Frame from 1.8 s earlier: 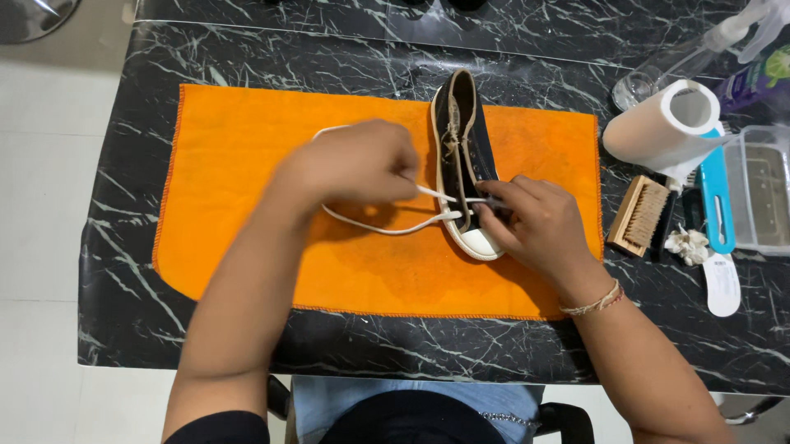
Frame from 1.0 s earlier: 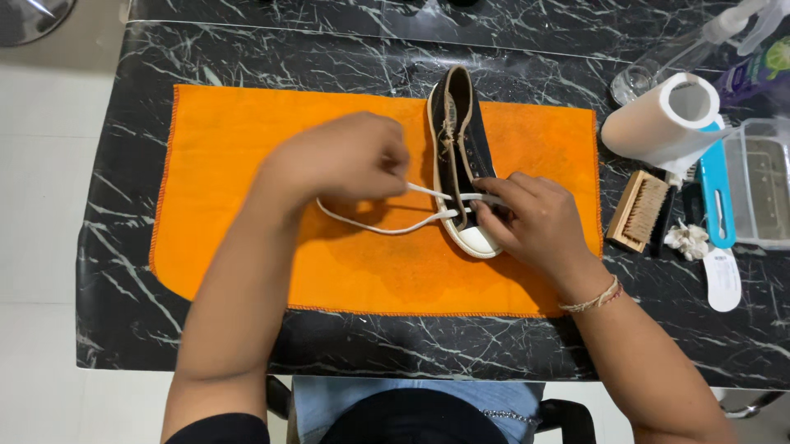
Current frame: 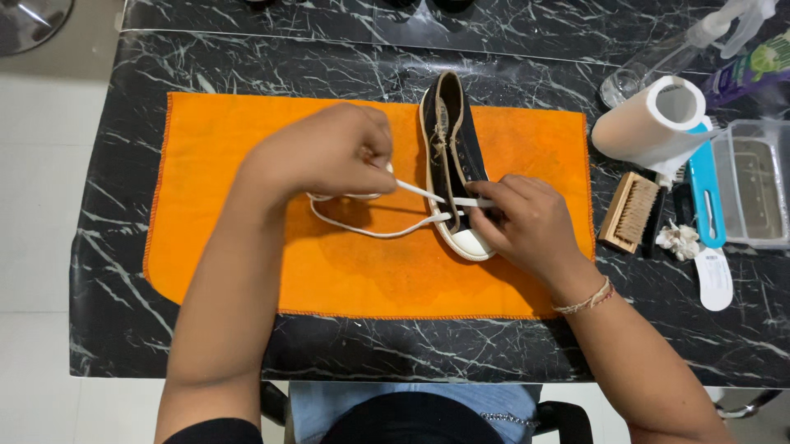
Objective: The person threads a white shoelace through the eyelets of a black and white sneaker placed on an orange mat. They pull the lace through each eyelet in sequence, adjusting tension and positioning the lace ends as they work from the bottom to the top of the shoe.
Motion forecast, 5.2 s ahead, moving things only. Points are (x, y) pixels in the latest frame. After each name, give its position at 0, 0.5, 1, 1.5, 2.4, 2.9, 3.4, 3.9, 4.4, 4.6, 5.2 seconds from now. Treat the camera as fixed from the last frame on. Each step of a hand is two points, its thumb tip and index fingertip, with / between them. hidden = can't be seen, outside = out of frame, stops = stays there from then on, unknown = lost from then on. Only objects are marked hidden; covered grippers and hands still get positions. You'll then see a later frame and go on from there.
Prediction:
white shoelace: (426, 194) (432, 197) (423, 194) (427, 200) (471, 223) (476, 217) (464, 230) stops
left hand: (398, 186)/(361, 182) (431, 211)/(422, 180) (374, 178)/(345, 185) (401, 182)/(373, 161) (473, 228)/(461, 225) (467, 222)/(450, 223) (458, 215)/(445, 224) (467, 190)/(445, 185) (475, 191)/(485, 165) (470, 179)/(486, 153) (473, 176)/(487, 168)
right hand: (470, 208)/(471, 189) (468, 204)/(469, 185) (467, 204)/(470, 186) (472, 203)/(471, 183) (471, 238)/(478, 203) (480, 229)/(500, 169) (504, 263)/(510, 189) (480, 265)/(483, 261) (478, 202)/(479, 188) (472, 210)/(476, 188) (484, 208)/(479, 188)

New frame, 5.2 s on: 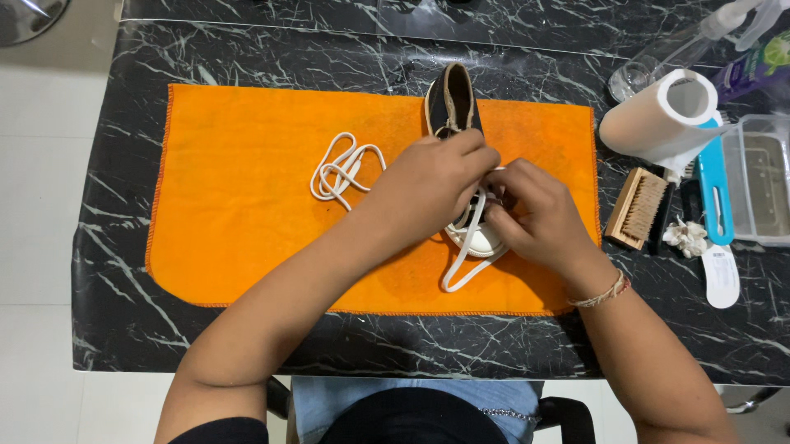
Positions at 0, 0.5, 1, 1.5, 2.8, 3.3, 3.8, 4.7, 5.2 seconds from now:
white shoelace: (474, 223) (468, 222) (468, 229) (468, 229) (476, 234) (493, 222) (499, 183) (490, 221) (509, 179)
left hand: (479, 171)/(493, 163) (468, 184)/(465, 182) (471, 193)/(467, 190) (472, 188)/(469, 189) (486, 198)/(475, 195) (481, 194)/(466, 203) stops
right hand: (489, 204)/(485, 184) (484, 204)/(488, 188) (498, 197)/(488, 184) (499, 194)/(491, 183) (505, 178)/(500, 177) (517, 159)/(540, 122) (567, 139)/(563, 143) (497, 194)/(495, 174) (559, 141)/(574, 130)

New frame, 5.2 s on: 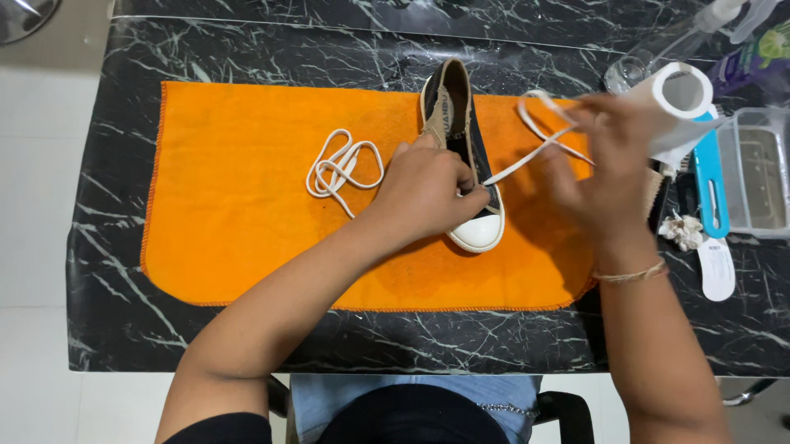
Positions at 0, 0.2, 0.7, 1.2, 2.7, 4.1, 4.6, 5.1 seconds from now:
white shoelace: (504, 174) (486, 184) (496, 177) (474, 193) (523, 199) (535, 150) (500, 180) (491, 184)
left hand: (480, 193)/(462, 203) (480, 194)/(461, 203) (474, 179)/(457, 198) (440, 207)/(467, 189) (520, 229)/(506, 231) (484, 171)/(474, 183) (485, 186)/(489, 180) (479, 191)/(484, 187)
right hand: (553, 135)/(567, 124) (496, 181)/(497, 177) (513, 167)/(513, 137) (505, 182)/(498, 178) (544, 185)/(547, 144) (611, 148)/(608, 140) (507, 184)/(504, 168) (485, 194)/(489, 170)

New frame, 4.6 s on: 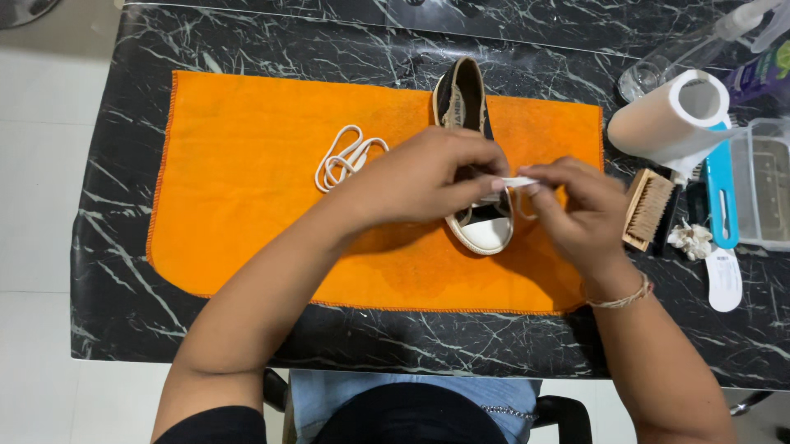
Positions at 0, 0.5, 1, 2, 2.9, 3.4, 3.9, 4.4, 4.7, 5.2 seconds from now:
white shoelace: (516, 183) (506, 186) (474, 195) (470, 195) (451, 189) (441, 174) (467, 195) (439, 174) (463, 191) (459, 191)
left hand: (502, 188)/(505, 182) (495, 193)/(500, 189) (443, 182)/(455, 168) (447, 181)/(440, 184) (437, 190)/(430, 161) (381, 157)/(355, 170) (453, 183)/(443, 167) (388, 158)/(366, 156) (445, 186)/(436, 172) (440, 189)/(418, 187)
right hand: (521, 187)/(519, 170) (499, 196)/(504, 172) (506, 174)/(505, 171) (486, 187)/(483, 174) (483, 187)/(487, 180) (486, 188)/(487, 181) (486, 188)/(486, 181) (485, 191)/(492, 179) (485, 187)/(486, 179) (481, 192)/(485, 178)

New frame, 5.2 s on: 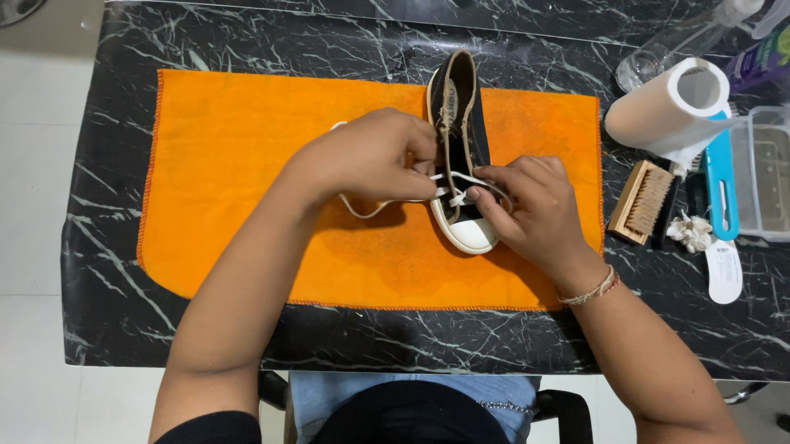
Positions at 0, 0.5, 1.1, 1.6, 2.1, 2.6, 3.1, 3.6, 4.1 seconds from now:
white shoelace: (452, 189) (431, 172) (455, 189) (433, 173) (448, 186) (461, 193) (461, 193) (461, 193) (446, 189)
left hand: (432, 186)/(411, 185) (371, 162)/(367, 181) (437, 187)/(406, 183) (385, 167)/(359, 174) (430, 190)/(420, 191) (440, 192)/(426, 171) (435, 177)/(444, 174) (434, 177)/(438, 177) (433, 196)/(426, 182)
right hand: (475, 188)/(479, 174) (479, 186)/(484, 177) (473, 189)/(474, 179) (472, 188)/(474, 185) (471, 190)/(478, 175) (475, 192)/(474, 166) (479, 194)/(466, 174) (479, 192)/(485, 166) (485, 204)/(486, 168)

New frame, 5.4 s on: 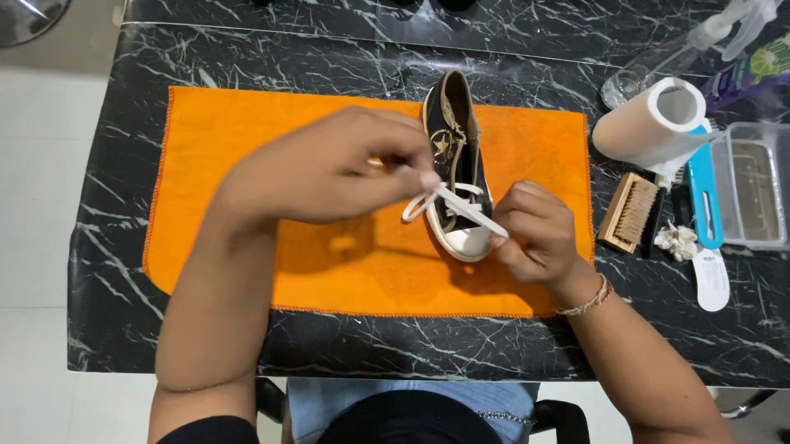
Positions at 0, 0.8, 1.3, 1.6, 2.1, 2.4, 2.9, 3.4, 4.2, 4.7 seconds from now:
white shoelace: (463, 206) (468, 222) (471, 246) (499, 234) (433, 161) (406, 171) (412, 237) (475, 241) (461, 221) (464, 220)
left hand: (438, 196)/(419, 204) (444, 234)/(436, 234) (506, 207)/(503, 209) (490, 216)/(486, 202) (327, 116)/(316, 124) outside/(266, 22) (373, 42)/(390, 70) (470, 218)/(475, 228) (441, 203)/(437, 205) (474, 203)/(468, 197)
right hand: (494, 229)/(497, 234) (510, 231)/(506, 227) (457, 263)/(471, 229) (500, 239)/(507, 235) (527, 197)/(526, 210) (496, 228)/(492, 229) (481, 230)/(485, 231) (484, 215)/(484, 210) (487, 207)/(480, 194) (492, 193)/(488, 186)

